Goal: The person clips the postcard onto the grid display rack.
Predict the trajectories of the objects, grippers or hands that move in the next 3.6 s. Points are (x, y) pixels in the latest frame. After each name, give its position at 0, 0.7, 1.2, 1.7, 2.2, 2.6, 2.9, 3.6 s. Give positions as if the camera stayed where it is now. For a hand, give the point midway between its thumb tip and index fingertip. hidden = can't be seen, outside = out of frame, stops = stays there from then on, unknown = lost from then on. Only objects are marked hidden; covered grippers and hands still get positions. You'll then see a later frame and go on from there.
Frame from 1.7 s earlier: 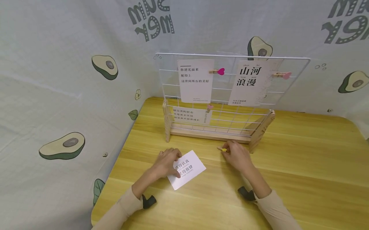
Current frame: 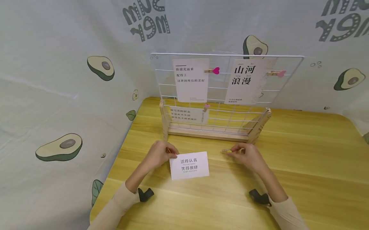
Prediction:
white postcard with two lines of Chinese text: (189, 165) (215, 139) (228, 129) (232, 120) stops
small wooden clip with yellow decoration: (228, 151) (242, 149) (246, 150) (247, 151) (250, 143) (258, 120) (256, 114) (252, 112)
left hand: (184, 157) (212, 130) (226, 118) (227, 111) stops
right hand: (238, 155) (253, 151) (256, 153) (257, 153) (261, 147) (269, 124) (268, 114) (265, 114)

